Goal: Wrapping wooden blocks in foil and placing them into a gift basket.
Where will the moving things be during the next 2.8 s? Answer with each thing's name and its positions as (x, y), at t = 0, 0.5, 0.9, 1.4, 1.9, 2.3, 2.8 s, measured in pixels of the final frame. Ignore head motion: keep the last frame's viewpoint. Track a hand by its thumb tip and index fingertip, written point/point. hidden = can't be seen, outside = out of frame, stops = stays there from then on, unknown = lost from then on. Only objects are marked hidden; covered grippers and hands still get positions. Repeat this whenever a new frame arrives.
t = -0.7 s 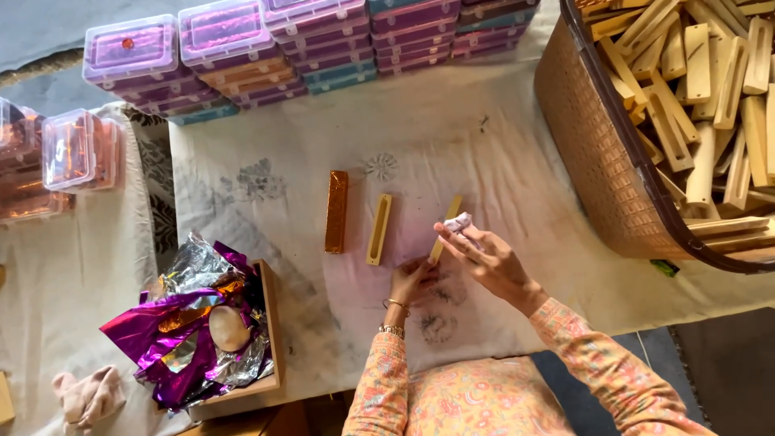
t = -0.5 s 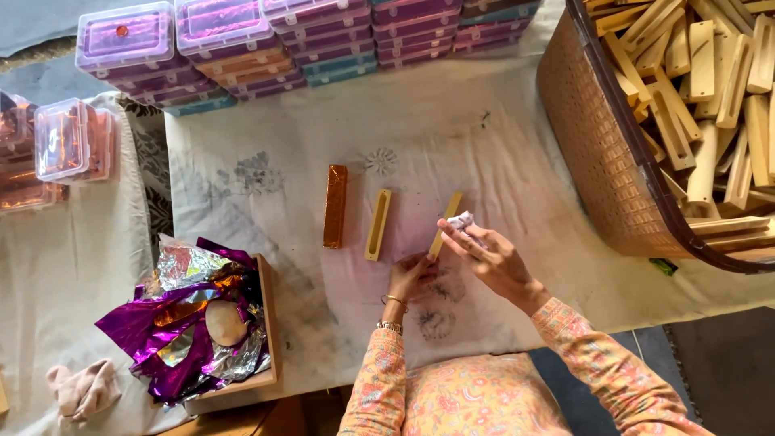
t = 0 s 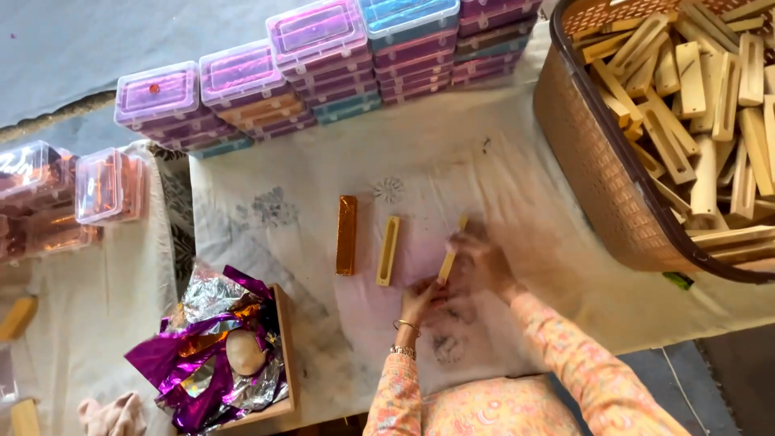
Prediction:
small white-pink cloth wad: (458, 241) (448, 281) (459, 249) (465, 225) (448, 254) (439, 276) (450, 263)
right hand: (461, 263)/(449, 251) (459, 285)/(448, 270) (462, 265)/(451, 251) (469, 243)/(457, 229) (457, 266)/(442, 254) (449, 290)/(436, 278) (459, 281)/(445, 265)

